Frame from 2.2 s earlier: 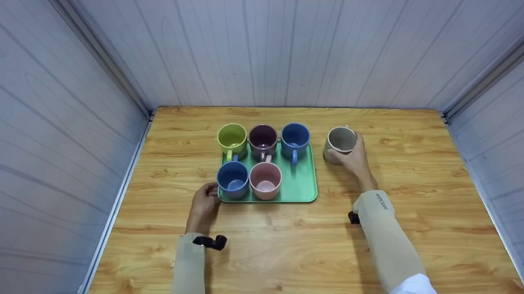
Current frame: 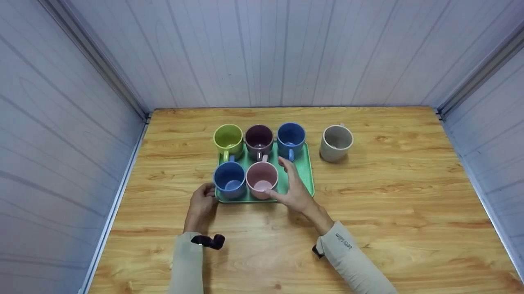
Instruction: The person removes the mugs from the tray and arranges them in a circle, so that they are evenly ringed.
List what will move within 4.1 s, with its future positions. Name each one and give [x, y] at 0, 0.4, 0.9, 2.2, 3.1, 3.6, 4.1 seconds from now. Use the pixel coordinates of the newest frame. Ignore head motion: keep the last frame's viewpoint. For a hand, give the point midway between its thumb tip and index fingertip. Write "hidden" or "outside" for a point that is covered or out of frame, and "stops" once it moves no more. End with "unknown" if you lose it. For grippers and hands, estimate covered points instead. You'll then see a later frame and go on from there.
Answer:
pink mug: [262, 180] [262, 180] [263, 180] [272, 181] [295, 179] [312, 175] [328, 172]
right hand: [270, 172] [265, 175] [262, 177] [271, 178] [296, 178] [312, 173] [329, 170]

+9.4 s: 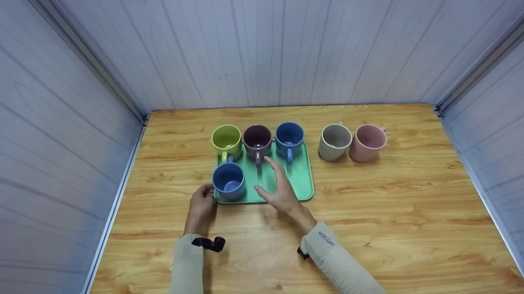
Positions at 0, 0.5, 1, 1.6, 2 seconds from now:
right hand: [258, 170] [243, 177] [231, 178] stops

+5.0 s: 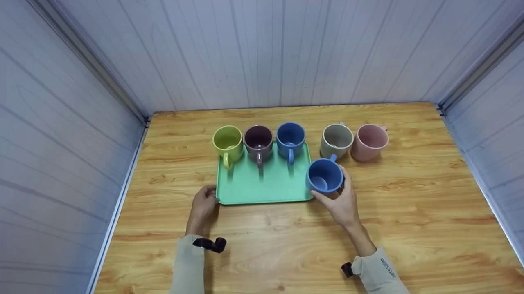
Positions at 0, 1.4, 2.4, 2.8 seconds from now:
blue mug: [324, 177] [340, 176] stops
right hand: [324, 176] [338, 176] [340, 176] [343, 175]

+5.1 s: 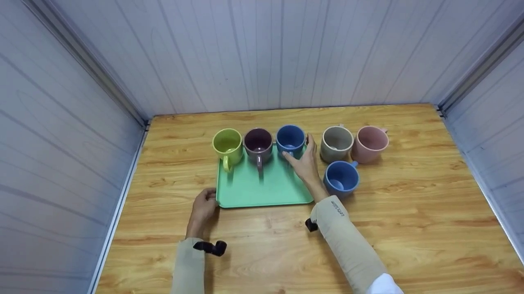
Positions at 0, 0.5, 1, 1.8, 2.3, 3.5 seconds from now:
blue mug: [291, 141] [290, 140] [290, 141] [290, 140] [294, 138] [338, 144]
right hand: [295, 141] [292, 139] [291, 139] [289, 138] [293, 136] [338, 141]

